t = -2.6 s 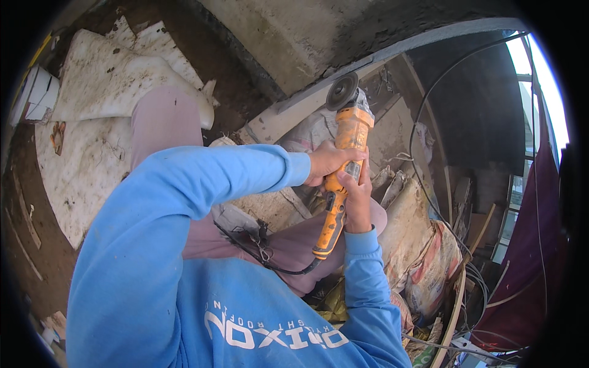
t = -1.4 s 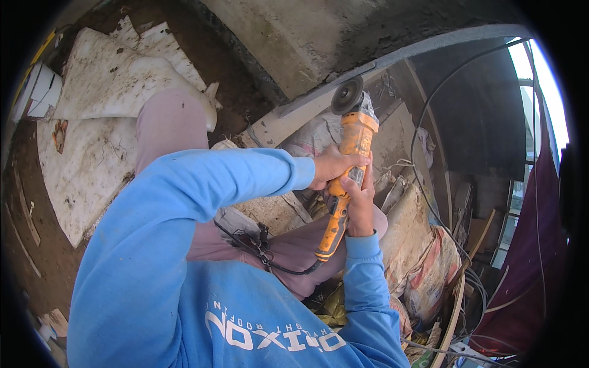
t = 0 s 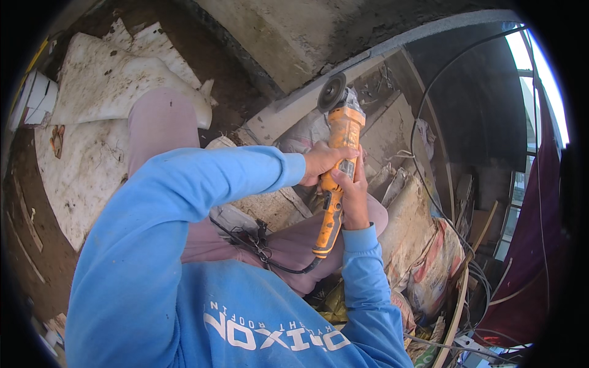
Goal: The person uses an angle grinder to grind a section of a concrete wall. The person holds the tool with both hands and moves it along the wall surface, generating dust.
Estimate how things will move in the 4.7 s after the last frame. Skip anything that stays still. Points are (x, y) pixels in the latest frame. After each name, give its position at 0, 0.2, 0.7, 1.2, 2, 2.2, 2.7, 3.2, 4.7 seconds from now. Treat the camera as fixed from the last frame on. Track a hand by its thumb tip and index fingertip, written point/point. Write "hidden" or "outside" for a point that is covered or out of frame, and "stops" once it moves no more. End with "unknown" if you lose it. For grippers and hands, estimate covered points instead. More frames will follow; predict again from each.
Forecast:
orange angle grinder: (341, 155) (342, 155) (339, 156) (339, 154) (355, 146) (353, 148) (346, 150) (341, 153) (355, 146)
left hand: (357, 152)/(351, 156) (355, 152)/(349, 156) (352, 151)/(347, 157) (352, 151)/(348, 158) (371, 148)/(364, 149) (368, 149)/(362, 150) (361, 152)/(356, 155) (356, 150)/(350, 156) (373, 147)/(365, 149)
right hand: (334, 173)/(353, 146) (335, 170)/(352, 146) (333, 168)/(351, 144) (331, 172)/(349, 146) (345, 168)/(366, 141) (342, 169)/(364, 142) (339, 169)/(359, 143) (334, 171)/(352, 144) (346, 167)/(366, 140)

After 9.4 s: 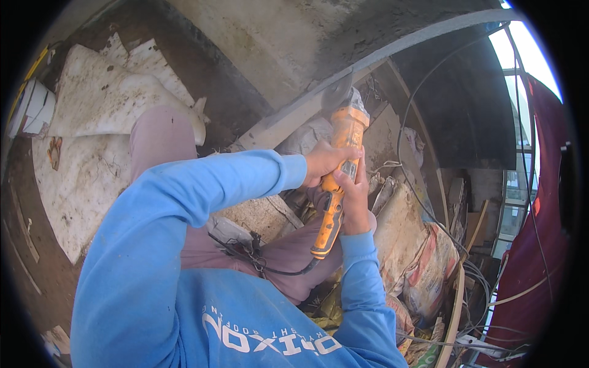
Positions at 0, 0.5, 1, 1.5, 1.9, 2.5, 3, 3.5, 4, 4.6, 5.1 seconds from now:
orange angle grinder: (344, 154) (335, 160) (339, 158) (345, 152) (343, 154) (338, 155) (341, 154) (335, 159) (340, 155) (342, 151) (333, 160)
left hand: (360, 153)/(352, 156) (348, 157)/(342, 163) (354, 156)/(348, 160) (362, 152)/(354, 155) (358, 153)/(350, 155) (353, 156)/(347, 160) (357, 154)/(349, 157) (348, 157)/(343, 162) (355, 155)/(349, 158) (359, 151)/(352, 153) (346, 158)/(342, 164)
right hand: (336, 172)/(356, 148) (328, 176)/(345, 152) (332, 173)/(350, 150) (335, 171)/(356, 146) (334, 172)/(353, 148) (330, 173)/(350, 149) (330, 173)/(350, 149) (328, 176)/(346, 152) (332, 172)/(351, 149) (332, 171)/(353, 146) (326, 176)/(344, 153)

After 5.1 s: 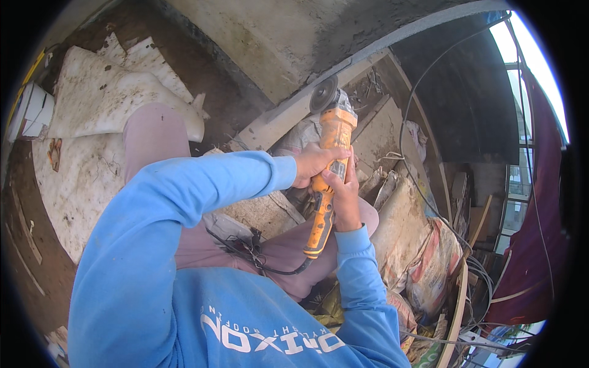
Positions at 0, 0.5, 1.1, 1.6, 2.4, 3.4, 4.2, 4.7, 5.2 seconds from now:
left hand: (347, 152)/(342, 158) (351, 151)/(345, 156) (355, 147)/(351, 150) (349, 151)/(343, 156) (356, 148)/(351, 152) (352, 149)/(348, 155) (348, 152)/(343, 156) (353, 148)/(349, 153) (358, 144)/(351, 149)
right hand: (326, 171)/(344, 146) (328, 169)/(347, 144) (330, 167)/(351, 140) (327, 171)/(344, 146) (330, 167)/(351, 140) (329, 168)/(349, 142) (327, 171)/(343, 147) (328, 168)/(348, 142) (331, 163)/(353, 138)

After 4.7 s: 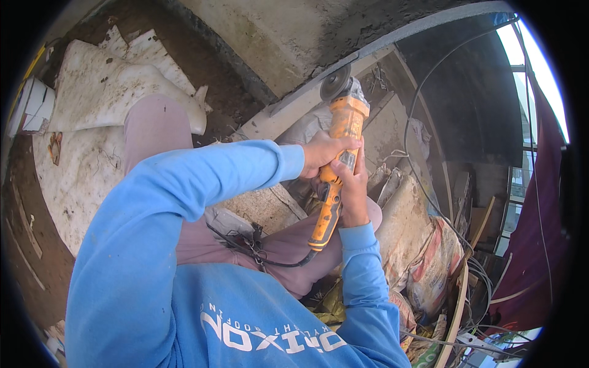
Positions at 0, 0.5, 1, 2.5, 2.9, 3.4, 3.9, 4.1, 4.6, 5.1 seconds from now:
right hand: (333, 163)/(352, 136) (336, 158)/(358, 133) (331, 164)/(345, 141) (332, 163)/(350, 137) (328, 165)/(343, 141) (328, 166)/(340, 141) (335, 159)/(349, 134) (335, 159)/(351, 133) (330, 162)/(346, 135) (327, 165)/(338, 142)

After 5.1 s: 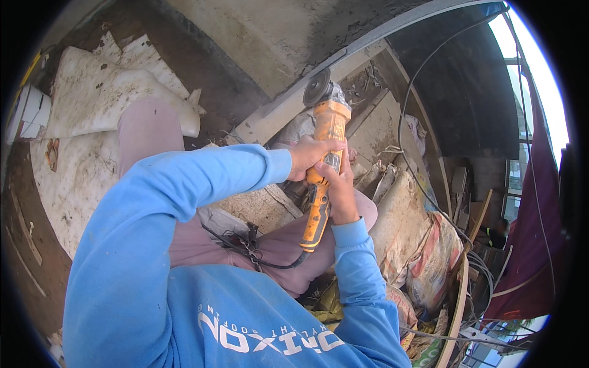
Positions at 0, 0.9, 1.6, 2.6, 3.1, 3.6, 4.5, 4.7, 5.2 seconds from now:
orange angle grinder: (328, 147) (324, 150) (321, 151) (316, 152) (311, 152) (306, 154) (332, 143) (330, 144) (329, 147)
left hand: (342, 145)/(338, 152) (340, 147)/(336, 154) (337, 147)/(332, 156) (332, 146)/(329, 157) (323, 144)/(324, 154) (317, 138)/(318, 146) (339, 131)/(338, 138) (345, 141)/(344, 148) (344, 145)/(339, 151)
right hand: (319, 163)/(331, 141) (316, 166)/(327, 142) (315, 166)/(323, 144) (310, 163)/(315, 145) (303, 165)/(322, 144) (299, 163)/(319, 143) (315, 156)/(343, 129) (319, 163)/(345, 136) (320, 165)/(335, 139)

